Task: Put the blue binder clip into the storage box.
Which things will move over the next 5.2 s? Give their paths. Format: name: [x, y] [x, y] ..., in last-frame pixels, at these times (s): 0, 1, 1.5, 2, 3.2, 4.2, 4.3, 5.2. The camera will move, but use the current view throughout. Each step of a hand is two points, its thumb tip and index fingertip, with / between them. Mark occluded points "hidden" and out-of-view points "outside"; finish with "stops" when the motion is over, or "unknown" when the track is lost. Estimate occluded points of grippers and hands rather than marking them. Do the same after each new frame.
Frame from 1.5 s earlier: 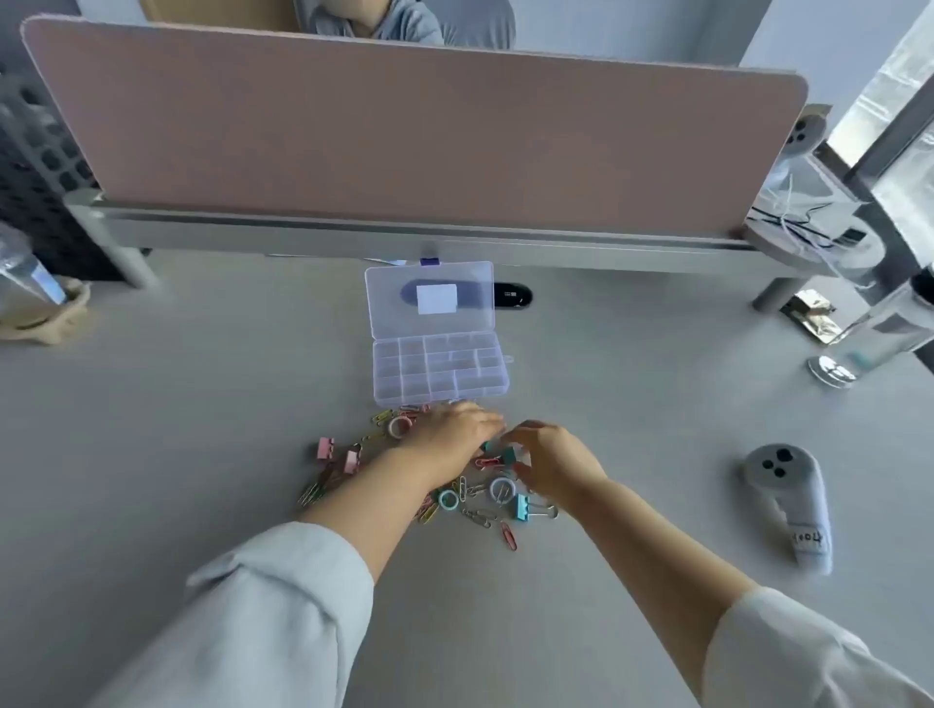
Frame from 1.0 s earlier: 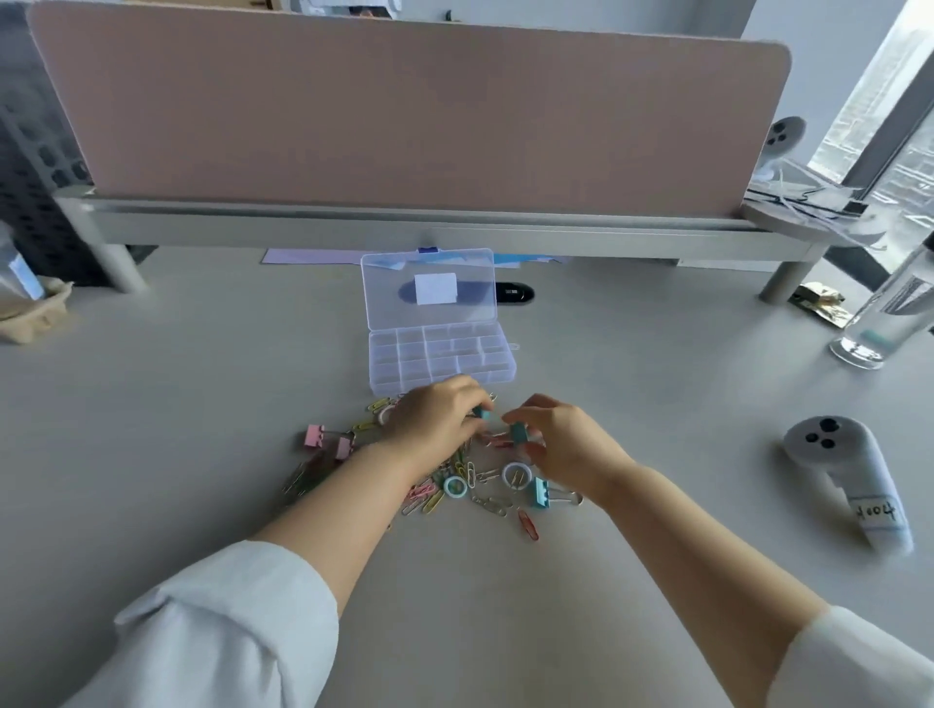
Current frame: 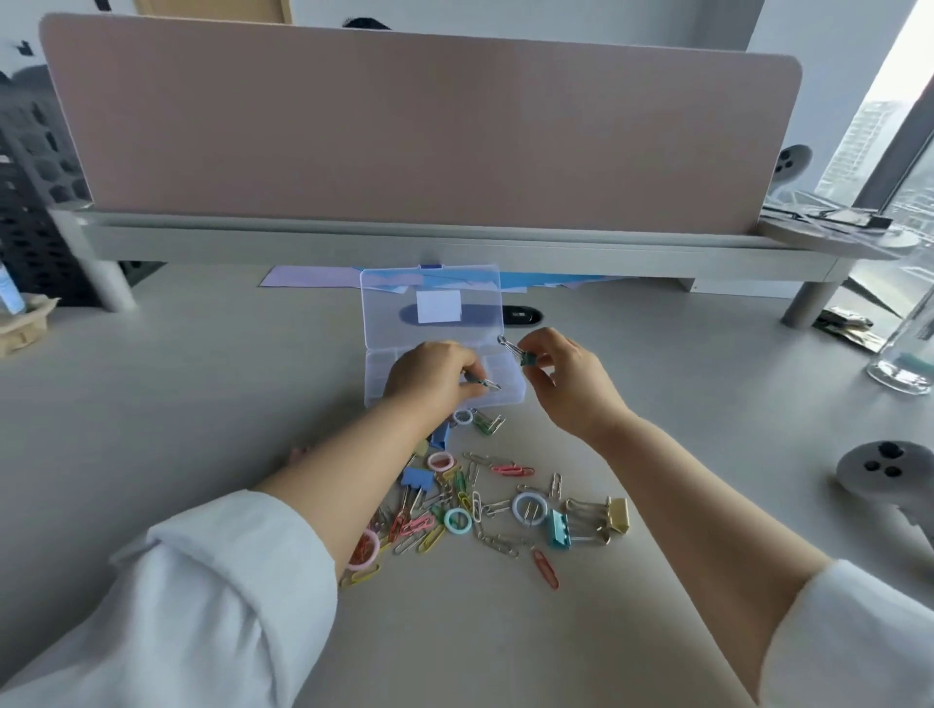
teal binder clip: [471, 380] [496, 413] [501, 416] [494, 411] stops
teal binder clip: [527, 358] [538, 408] [545, 411] hidden hidden hidden hidden hidden
blue binder clip: [417, 479] [417, 479] [417, 479] [417, 479] [406, 448] hidden hidden [457, 398]
blue binder clip: [439, 436] [439, 436] [439, 436] [439, 436] [488, 446] [508, 380] [505, 382] hidden
left hand: [484, 384]/[479, 373] [477, 420]/[485, 404] [482, 426]/[488, 412] [476, 424]/[486, 405] [417, 459]/[417, 442] [460, 388]/[461, 382] [456, 387]/[457, 373] [444, 423]/[450, 411]
right hand: [532, 364]/[524, 349] [542, 401]/[523, 399] [560, 399]/[535, 404] [546, 408]/[527, 393] [482, 460]/[463, 429] [516, 381]/[493, 370] [512, 380]/[489, 371] [517, 435]/[522, 439]

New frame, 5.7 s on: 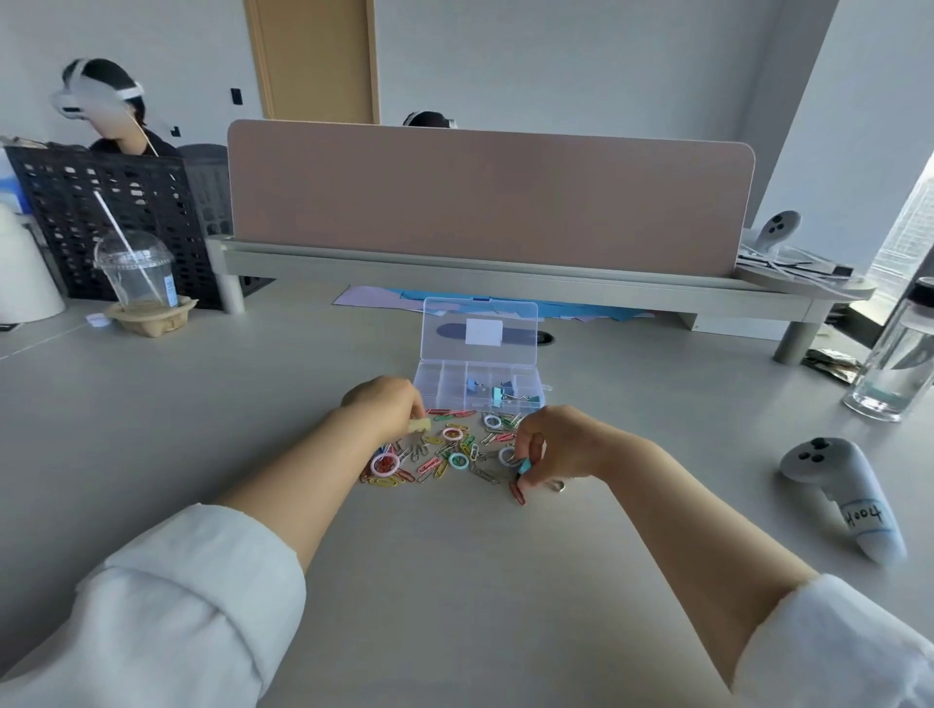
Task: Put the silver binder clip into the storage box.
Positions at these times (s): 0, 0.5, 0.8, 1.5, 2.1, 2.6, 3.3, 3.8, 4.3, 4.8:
teal binder clip: [525, 467] [509, 419] [502, 400] [537, 357] [518, 372] hidden hidden hidden hidden hidden
blue binder clip: [377, 442] [377, 442] [377, 442] hidden hidden hidden hidden hidden [379, 455] [417, 403]
yellow binder clip: [419, 425] [425, 430] [428, 414] [485, 362] hidden hidden [469, 373] stops
left hand: [411, 422]/[420, 417] [421, 440]/[439, 426] [435, 428]/[439, 414] [485, 364]/[485, 359] [478, 370]/[461, 380] [479, 368]/[478, 371] [461, 402]/[457, 389] [366, 430]/[386, 419] [364, 452]/[393, 450] [424, 409]/[434, 408]
right hand: [520, 486]/[517, 459] [498, 429]/[490, 422] [484, 407]/[489, 402] [530, 343]/[537, 347] [515, 359]/[520, 363] [525, 348]/[521, 354] [526, 411]/[539, 414] [517, 475]/[517, 453] [481, 451]/[480, 440] [514, 415]/[511, 409]

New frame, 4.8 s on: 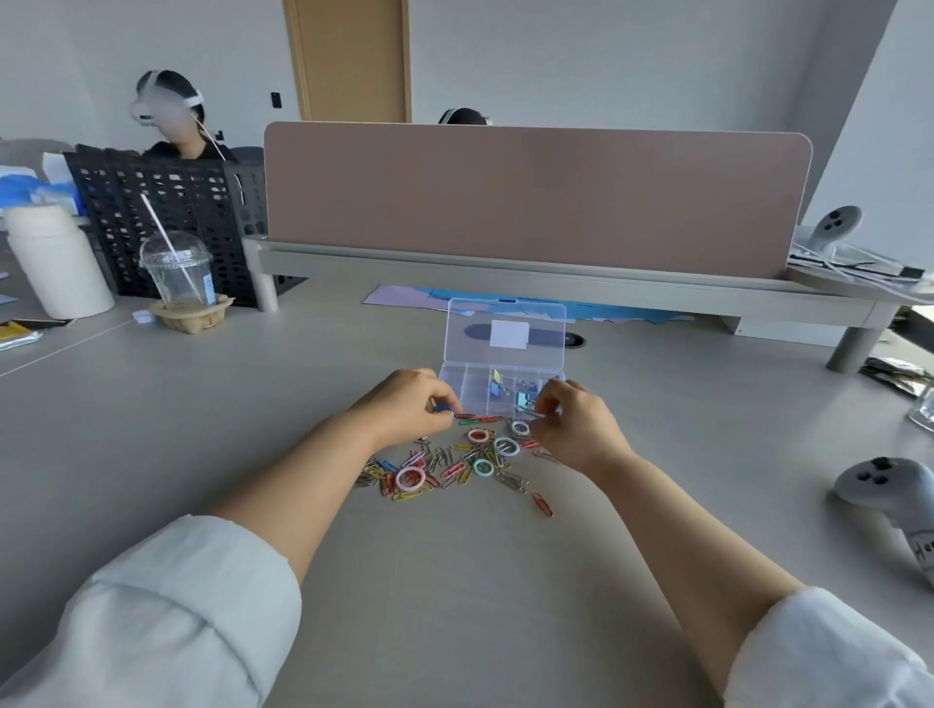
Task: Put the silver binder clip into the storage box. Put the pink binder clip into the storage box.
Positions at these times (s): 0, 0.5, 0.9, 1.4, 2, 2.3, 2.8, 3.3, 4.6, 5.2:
blue binder clip: [442, 406] [492, 373] [511, 372] [524, 385] stops
pink binder clip: hidden hidden [373, 407] hidden hidden hidden [366, 420] [351, 422] [512, 354] [517, 362]
pink binder clip: hidden hidden hidden hidden hidden [394, 426] [394, 425] [413, 429] [544, 370] [525, 377]
left hand: [449, 412]/[460, 412] [492, 378]/[503, 362] [513, 380]/[513, 369] [509, 382]/[515, 382] [449, 371]/[468, 379] [387, 397]/[395, 392] [345, 417]/[382, 395] [347, 421]/[359, 413] [512, 350]/[509, 350] [509, 365]/[512, 365]
right hand: [541, 422]/[538, 415] [553, 402]/[546, 403] [539, 401]/[521, 389] [555, 406]/[538, 393] [546, 398]/[532, 391] [513, 408]/[494, 407] [427, 428]/[402, 416] [415, 431]/[398, 432] [546, 374]/[534, 370] [556, 370]/[531, 370]

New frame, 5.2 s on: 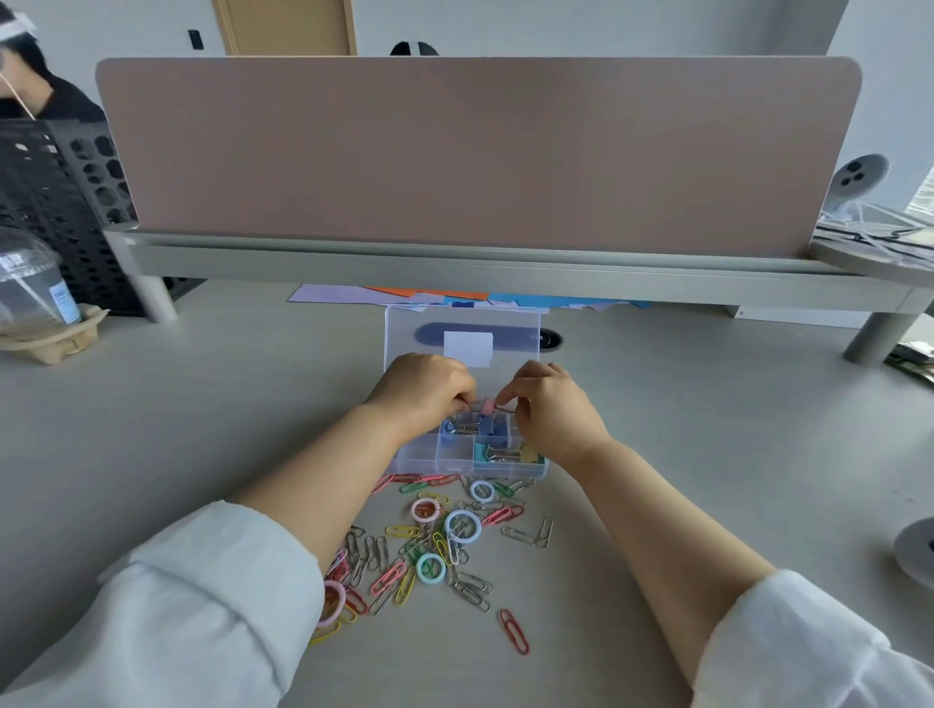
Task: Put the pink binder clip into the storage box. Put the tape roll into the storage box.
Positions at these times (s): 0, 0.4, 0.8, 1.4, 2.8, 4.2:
pink binder clip: [475, 394] [480, 400] [485, 406] [482, 411] [464, 470] [464, 470]
pink binder clip: [489, 407] [502, 406] [501, 408] [499, 414] [479, 475] [479, 475]
small light blue tape roll: [482, 491] [482, 491] [482, 491] [482, 491] [453, 463] [443, 500]
small teal tape roll: [430, 568] [430, 568] [430, 568] [430, 568] [430, 568] [436, 492]
left hand: [466, 396]/[470, 392] [465, 400]/[476, 397] [462, 397]/[483, 395] [430, 401]/[472, 399] [422, 497]/[421, 495] [432, 485]/[425, 490]
right hand: [528, 398]/[496, 397] [525, 401]/[496, 399] [527, 398]/[500, 401] [522, 400]/[497, 397] [464, 476]/[444, 457] [442, 497]/[448, 481]

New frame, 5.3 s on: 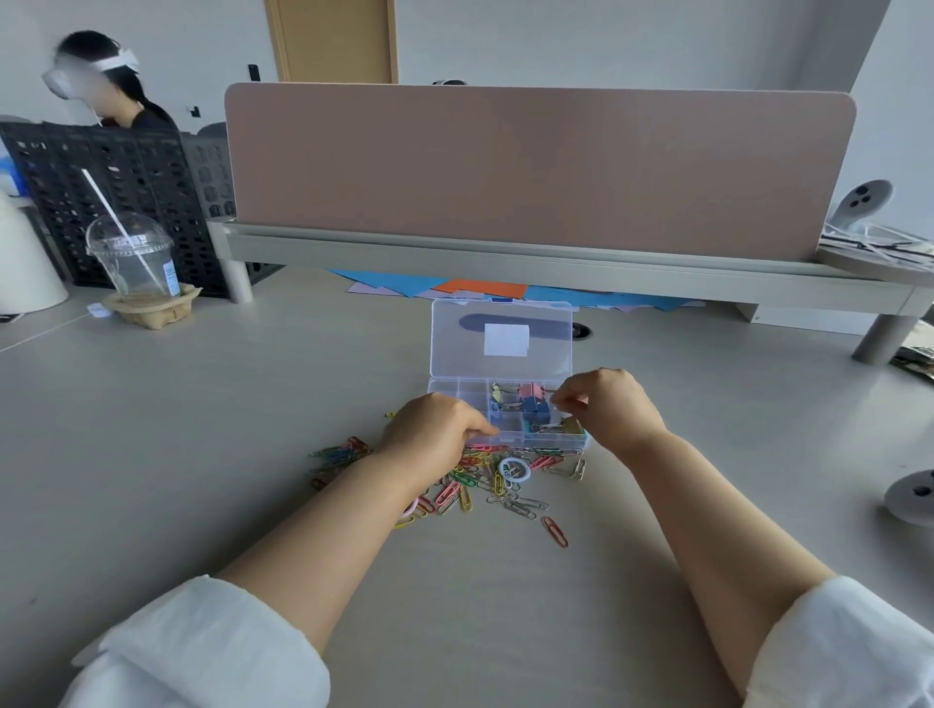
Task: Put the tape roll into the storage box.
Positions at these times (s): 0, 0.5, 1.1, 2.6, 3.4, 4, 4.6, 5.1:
large light blue tape roll: [514, 469] [514, 469] [506, 467] [482, 433] [495, 409] [516, 422] hidden hidden
large pink tape roll: [407, 508] [407, 508] [396, 506] [472, 437] [484, 412] [508, 427] [507, 437] [507, 440]
pale pink tape roll: hidden hidden [402, 430] [409, 434] [475, 412] [505, 426] hidden hidden
left hand: [460, 426]/[494, 420] [459, 428]/[496, 420] [404, 498]/[403, 486] [399, 431]/[405, 425] [460, 419]/[475, 420] [425, 434]/[456, 417] stops
right hand: [571, 402]/[553, 398] [554, 388]/[539, 380] [517, 446]/[494, 449] [482, 431]/[478, 421] [494, 406]/[490, 402] [526, 402]/[503, 412] [520, 416]/[504, 419] [515, 423]/[503, 421]

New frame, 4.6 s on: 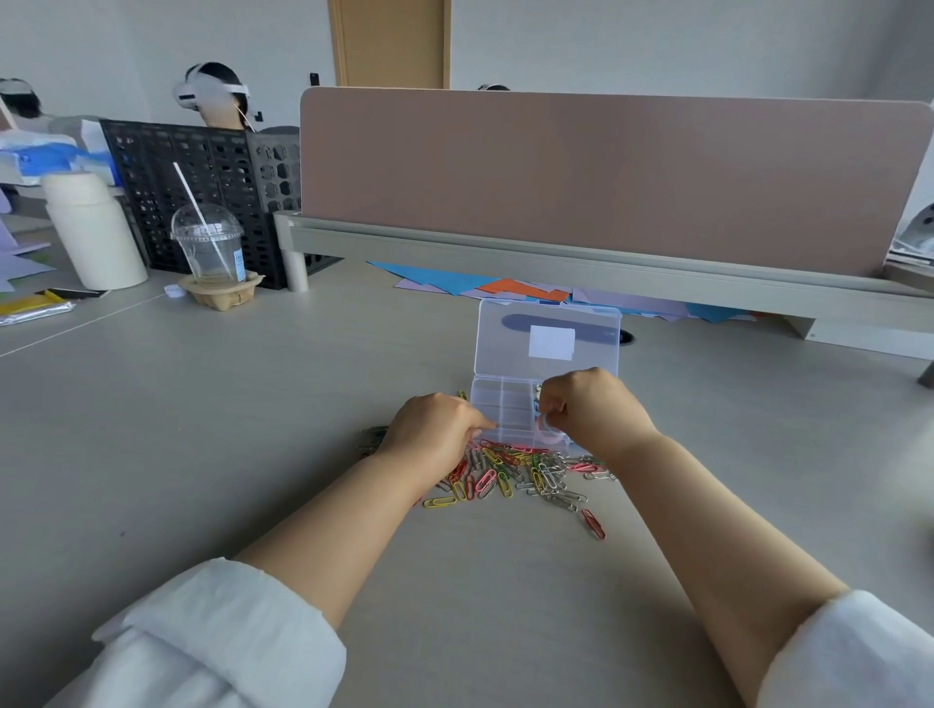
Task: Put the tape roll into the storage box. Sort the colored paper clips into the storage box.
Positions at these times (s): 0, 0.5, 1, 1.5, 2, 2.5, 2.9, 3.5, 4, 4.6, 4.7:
clear plastic storage box: [546, 375] [546, 375] [546, 375] [546, 375] [546, 375] [546, 375] [546, 375] [546, 375] [544, 351] [497, 361] [493, 361]
pale pink tape roll: hidden hidden [547, 429] [556, 412] [556, 412] [556, 412] [556, 412] hidden hidden hidden hidden
pile of colored paper clips: [499, 473] [499, 473] [499, 473] [499, 473] [499, 473] [544, 484] [488, 503] [514, 484] [477, 462] [457, 461] [462, 459]
left hand: [468, 421]/[495, 410] [474, 424]/[494, 412] [473, 423]/[492, 414] [481, 415]/[492, 404] [466, 404]/[463, 372] [521, 453]/[522, 424] [447, 463]/[403, 403] [511, 434]/[497, 391] [467, 396]/[486, 386] [451, 421]/[451, 418] [455, 426]/[454, 419]
right hand: [561, 411]/[545, 412] [555, 418]/[544, 415] [560, 405]/[534, 407] [563, 407]/[550, 410] [590, 391]/[571, 392] [592, 460]/[590, 430] [528, 541]/[550, 426] [551, 422]/[538, 408] [468, 499]/[480, 418] [481, 455]/[498, 444] [482, 439]/[496, 434]

